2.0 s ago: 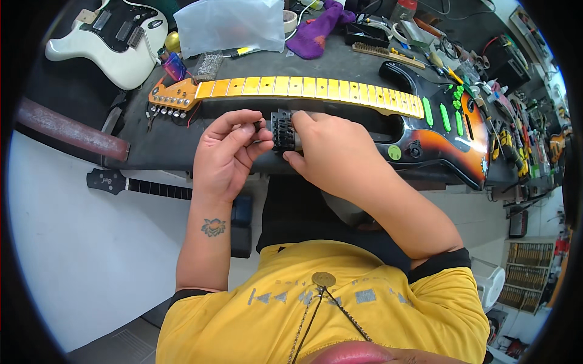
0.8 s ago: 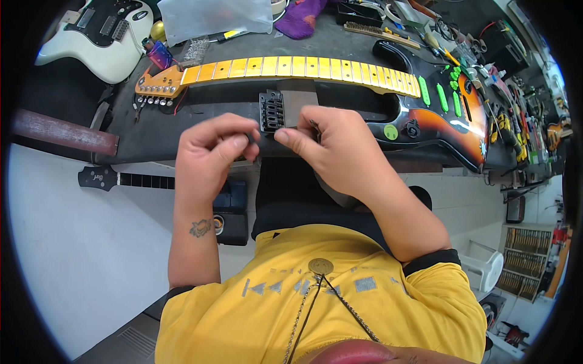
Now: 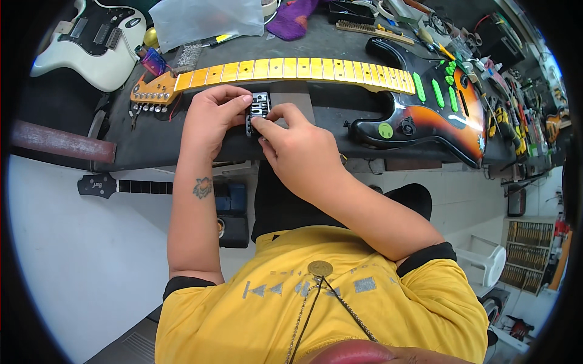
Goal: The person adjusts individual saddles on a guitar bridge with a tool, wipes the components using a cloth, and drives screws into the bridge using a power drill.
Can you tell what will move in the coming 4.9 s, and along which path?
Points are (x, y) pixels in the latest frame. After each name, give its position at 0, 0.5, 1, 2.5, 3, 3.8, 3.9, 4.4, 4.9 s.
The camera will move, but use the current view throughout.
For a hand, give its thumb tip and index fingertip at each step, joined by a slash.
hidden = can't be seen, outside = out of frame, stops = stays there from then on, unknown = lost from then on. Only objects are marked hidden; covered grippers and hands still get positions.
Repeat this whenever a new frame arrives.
black guitar bridge: (259, 112) (250, 116) (233, 153) (255, 216) (261, 217) (278, 227) (280, 227) (280, 224) (279, 218)
yellow-handled screwdriver: hidden hidden (272, 140) (304, 170) (306, 166) (312, 210) (311, 210) (310, 208) (309, 203)
left hand: (248, 96)/(250, 94) (237, 99)/(241, 97) (217, 138)/(220, 130) (238, 212)/(250, 183) (242, 210)/(253, 184) (261, 218)/(268, 199) (263, 218)/(271, 199) (264, 215)/(271, 197) (265, 210)/(270, 192)
right hand: (268, 141)/(263, 126) (276, 120)/(275, 103) (294, 145)/(270, 130) (271, 208)/(263, 190) (273, 210)/(265, 191) (327, 210)/(312, 202) (328, 210)/(313, 203) (333, 211)/(315, 202) (326, 207)/(308, 196)

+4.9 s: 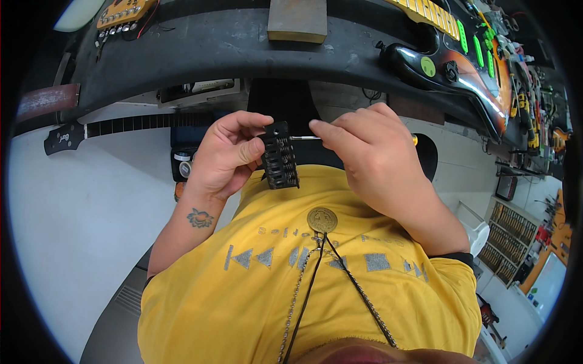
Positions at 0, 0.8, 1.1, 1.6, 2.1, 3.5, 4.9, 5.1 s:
black guitar bridge: (279, 156) (283, 158) (280, 157) (263, 153) (275, 148) (355, 115) (363, 122) (362, 122)
yellow-handled screwdriver: (316, 138) (366, 125) (372, 128) outside outside hidden hidden hidden
yellow and black cordless drill: hidden hidden hidden hidden hidden (446, 204) (426, 197) (425, 195)
left hand: (259, 143)/(266, 120) (267, 143)/(271, 121) (262, 144)/(265, 122) (242, 137)/(257, 122) (273, 124)/(288, 132) (349, 80)/(373, 82) (352, 79)/(388, 82) (352, 78)/(387, 82)
right hand: (341, 146)/(321, 129) (336, 146)/(332, 133) (331, 149)/(329, 137) outside (532, 73)/(532, 64) (432, 228)/(434, 194) (406, 217)/(420, 186) (405, 216)/(417, 185)

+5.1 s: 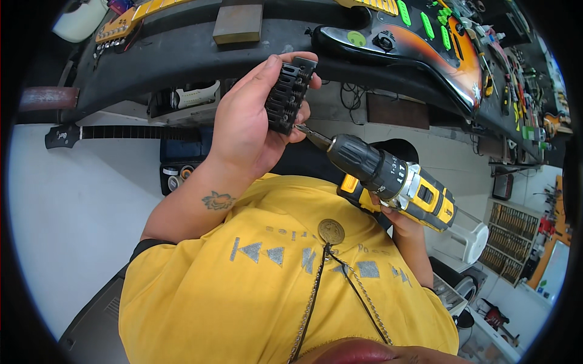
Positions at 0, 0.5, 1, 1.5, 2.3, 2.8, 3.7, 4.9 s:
left hand: (270, 56)/(312, 58) (271, 58)/(310, 58) (267, 57)/(307, 58) (266, 57)/(305, 60) (262, 61)/(301, 62) (266, 63)/(304, 66) (267, 62)/(303, 62) (271, 67)/(306, 69)

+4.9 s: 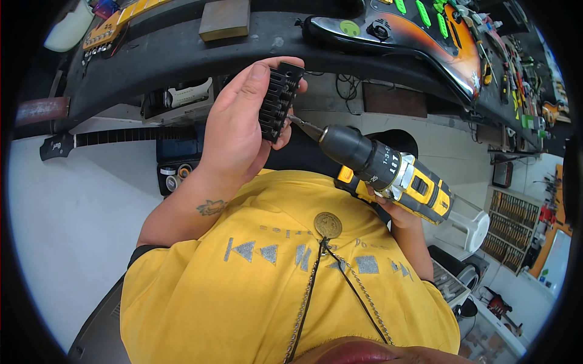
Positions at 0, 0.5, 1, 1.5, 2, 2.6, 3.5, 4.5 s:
left hand: (257, 62)/(295, 61) (256, 64)/(294, 63) (268, 89)/(295, 61) (282, 104)/(296, 57) (272, 94)/(295, 55) (281, 110)/(294, 57) (274, 99)/(293, 59) (265, 80)/(292, 57)
right hand: (369, 194)/(382, 162) (366, 194)/(381, 162) (368, 195)/(383, 160) (375, 199)/(386, 164) (377, 196)/(385, 162) (375, 196)/(384, 164) (374, 198)/(390, 153) (372, 189)/(383, 157)

